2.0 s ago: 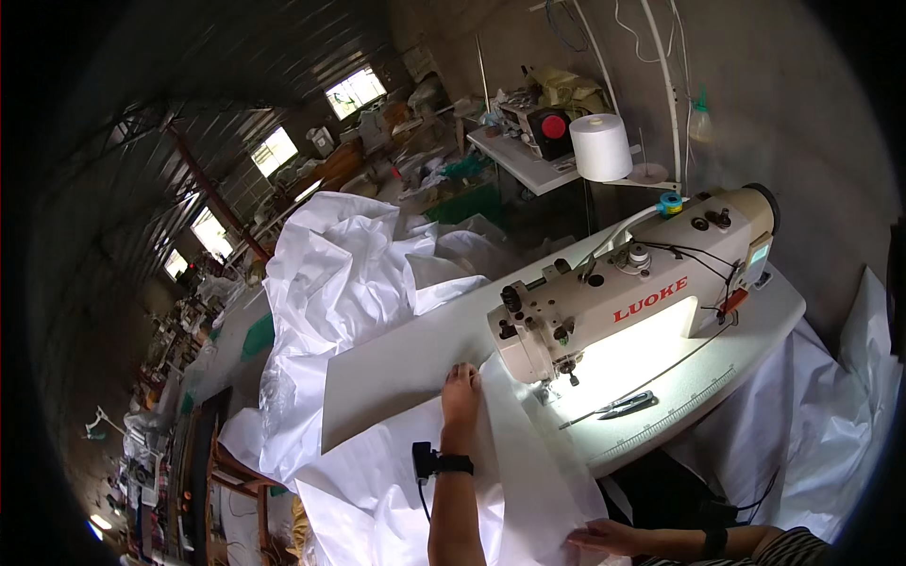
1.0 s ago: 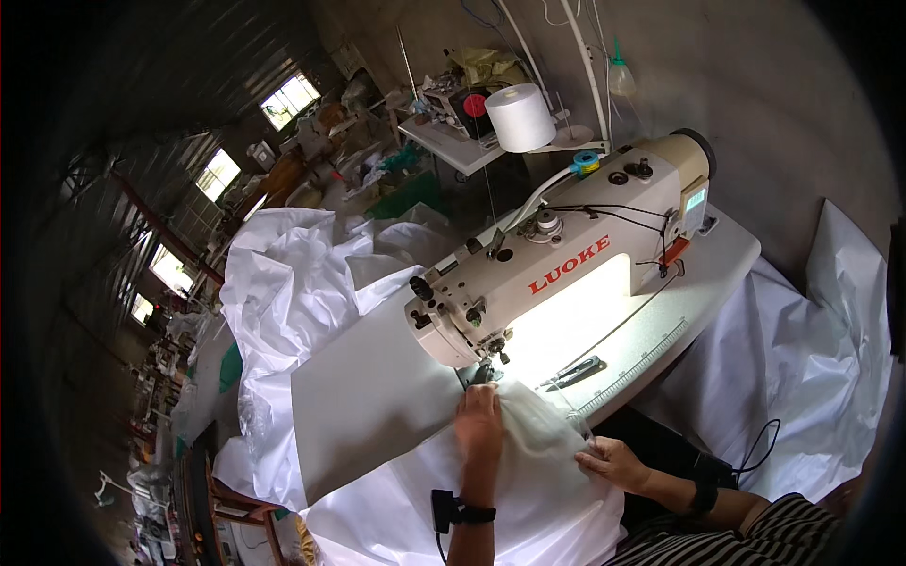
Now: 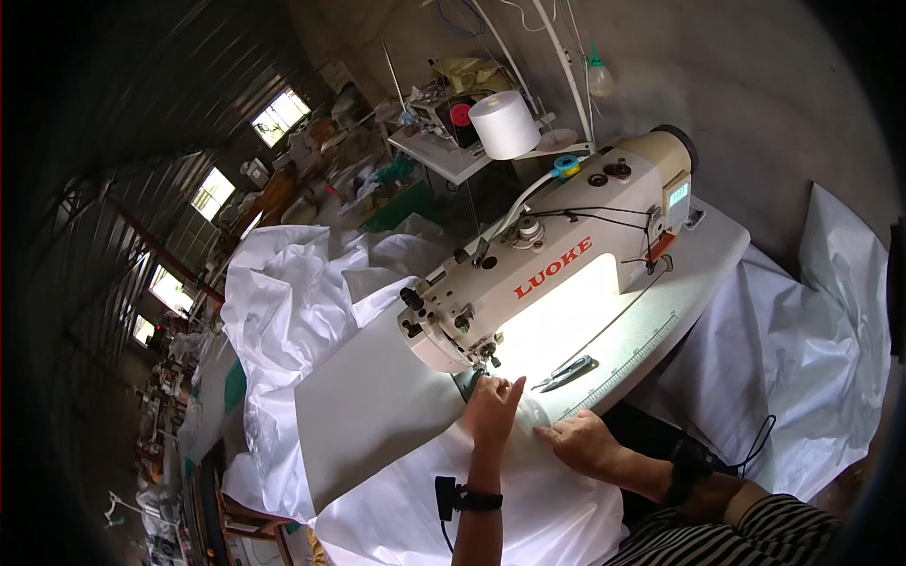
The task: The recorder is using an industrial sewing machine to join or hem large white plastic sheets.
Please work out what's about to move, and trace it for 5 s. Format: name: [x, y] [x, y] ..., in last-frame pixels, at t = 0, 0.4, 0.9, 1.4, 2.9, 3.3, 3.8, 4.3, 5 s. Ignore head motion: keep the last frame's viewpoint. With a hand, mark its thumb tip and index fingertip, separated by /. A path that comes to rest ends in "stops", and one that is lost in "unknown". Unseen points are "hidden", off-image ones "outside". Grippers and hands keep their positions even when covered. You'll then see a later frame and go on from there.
large white plastic sheet: [460, 488] [461, 489] [463, 488] [472, 492] [470, 498] [456, 497] [448, 485] [445, 479] [442, 475]
left hand: [509, 386]/[502, 391] [509, 389]/[508, 382] [513, 389]/[516, 379] [507, 396]/[514, 386] [507, 409]/[512, 398] [521, 420]/[503, 398] [513, 401]/[494, 378] [507, 405]/[498, 384] [514, 415]/[507, 391]
right hand: [553, 436]/[538, 428] [562, 455]/[563, 415] [561, 446]/[562, 435] [561, 454]/[548, 432] [548, 446]/[535, 422] [544, 449]/[530, 424] [533, 430]/[523, 402] [519, 402]/[518, 389] [503, 354]/[506, 359]

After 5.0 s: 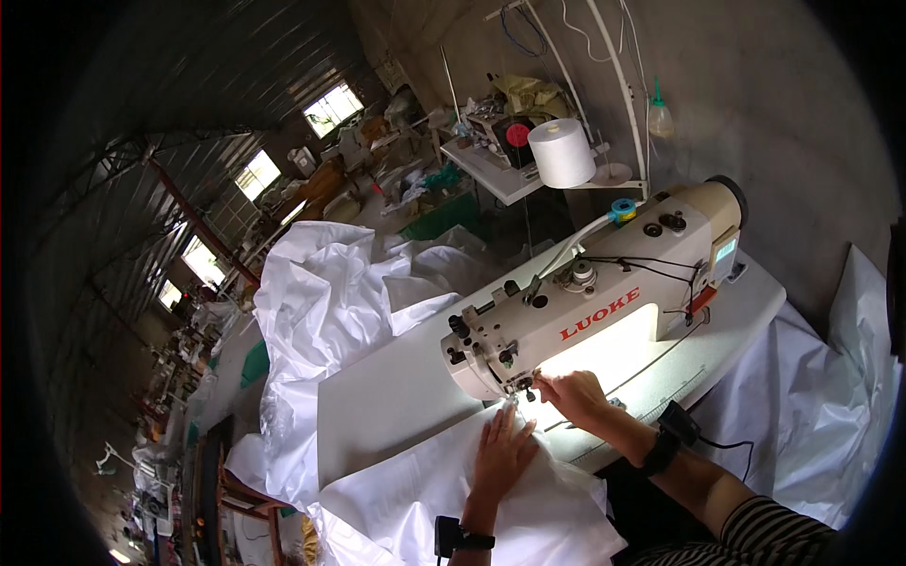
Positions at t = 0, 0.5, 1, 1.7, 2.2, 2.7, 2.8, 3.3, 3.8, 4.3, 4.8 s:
metal thread snips: [616, 405] [590, 414] [608, 419] [628, 368] [618, 392] [619, 454] [605, 461] [619, 485] [603, 474] [717, 454] [621, 390]
left hand: [535, 444]/[532, 421] [531, 442]/[525, 419] [477, 398]/[469, 388] [443, 440]/[441, 437] [574, 525]/[577, 524] [606, 539]/[609, 538] [613, 541]/[615, 539] [571, 497]/[578, 484] [574, 489]/[573, 485] [503, 485]/[501, 483] [501, 415]/[498, 414]
right hand: [536, 386]/[538, 390] [577, 426]/[576, 406] [592, 400]/[596, 394] [608, 375]/[615, 351] [613, 407]/[610, 399] [608, 456]/[596, 466] [597, 465]/[575, 464] [606, 500]/[614, 490] [593, 485]/[616, 471] [707, 465]/[718, 448] [616, 394]/[624, 388]

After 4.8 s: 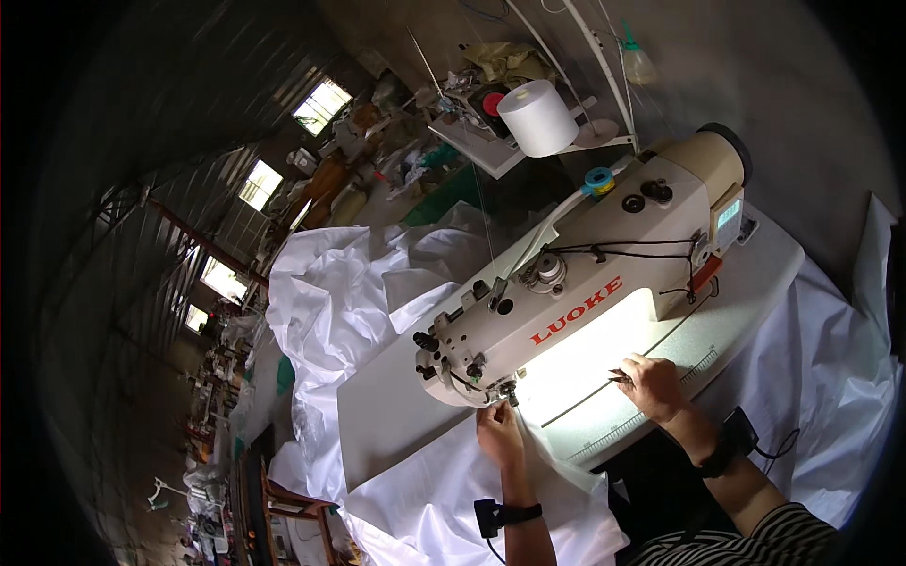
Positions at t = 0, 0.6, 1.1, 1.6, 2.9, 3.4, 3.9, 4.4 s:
left hand: [506, 406]/[502, 405] [506, 407]/[502, 407] [508, 399]/[502, 408] [508, 397]/[502, 402] [494, 420]/[492, 409] [525, 438]/[524, 434] [506, 407]/[503, 404] [506, 411]/[507, 410]
right hand: [618, 379]/[627, 372] [620, 388]/[627, 377] [602, 391]/[612, 369] [515, 398]/[517, 390] [521, 395]/[521, 390] [545, 428]/[548, 423] [717, 110]/[714, 98] [749, 225]/[748, 209]

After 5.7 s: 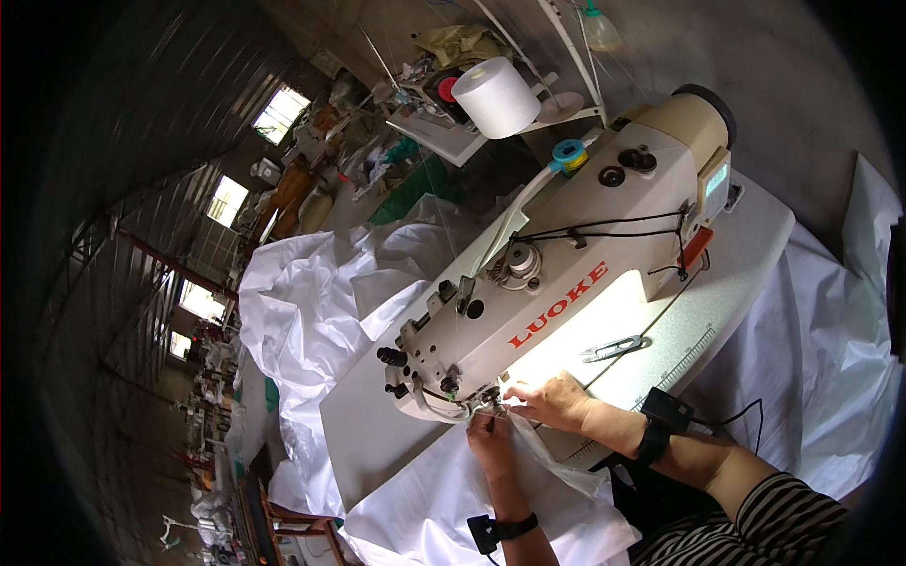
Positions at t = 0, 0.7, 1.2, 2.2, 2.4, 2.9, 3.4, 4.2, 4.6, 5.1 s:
left hand: [502, 411]/[500, 413] [492, 406]/[484, 405] [481, 408]/[475, 407] [477, 409]/[474, 408] [478, 408]/[476, 407] [485, 408]/[475, 407] [488, 403]/[483, 401] [524, 434]/[518, 413] stops
right hand: [513, 406]/[515, 394] [516, 392]/[520, 385] [514, 397]/[519, 387] [514, 403]/[511, 391] [513, 401]/[511, 390] [501, 394]/[506, 390] [505, 392]/[514, 386] [545, 384]/[551, 374] [512, 376]/[515, 362] [527, 393]/[530, 384]

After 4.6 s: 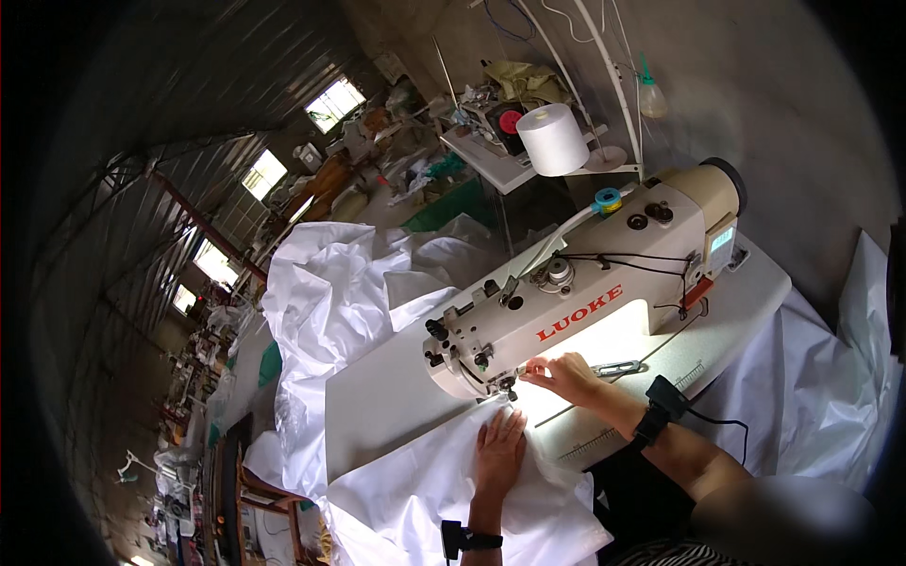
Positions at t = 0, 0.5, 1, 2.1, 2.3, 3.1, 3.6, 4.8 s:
large white plastic sheet: [453, 495] [454, 495] [469, 509] [458, 523] [457, 522] [464, 527] [452, 518] [427, 457]
left hand: [524, 438]/[523, 418] [521, 438]/[521, 419] outside/[572, 555] outside outside outside outside [535, 463]/[533, 462]
right hand: [523, 380]/[527, 369] [534, 396]/[537, 389] [598, 561]/[597, 551] outside outside outside outside/[546, 538] [527, 430]/[525, 419]

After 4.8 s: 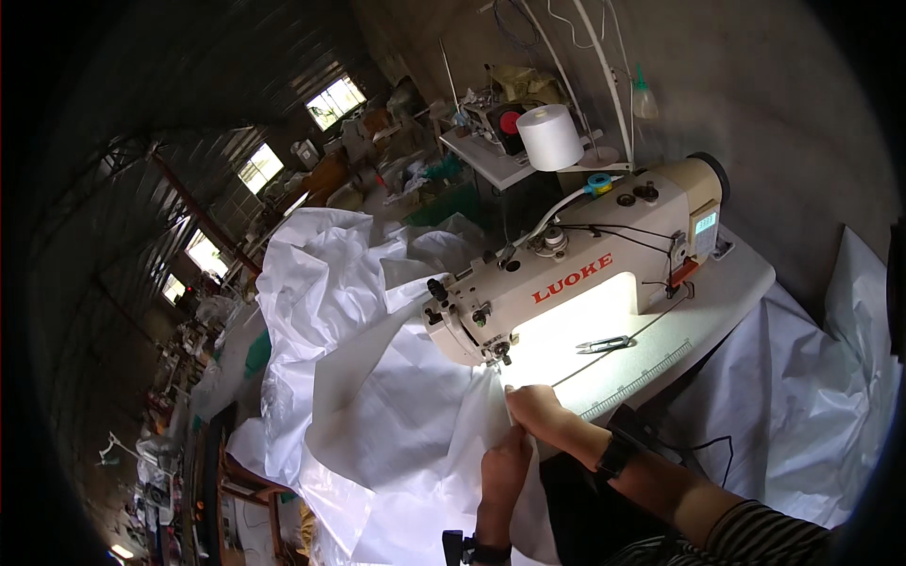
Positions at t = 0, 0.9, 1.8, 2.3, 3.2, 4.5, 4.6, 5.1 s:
large white plastic sheet: [418, 432] [429, 463] [445, 464] [440, 470] [437, 469] [418, 447] [418, 443] [408, 432]
left hand: [526, 438]/[524, 438] [481, 526]/[452, 509] [578, 540]/[533, 507] [524, 565]/[519, 556] outside [553, 532]/[555, 527] [545, 514]/[547, 510] [529, 449]/[528, 439]
right hand: [518, 409]/[515, 399] [568, 559]/[564, 540] [596, 524]/[590, 505] [564, 524]/[562, 523] [618, 517]/[630, 494] [540, 459]/[534, 431] [536, 450]/[531, 424] [513, 402]/[515, 390]

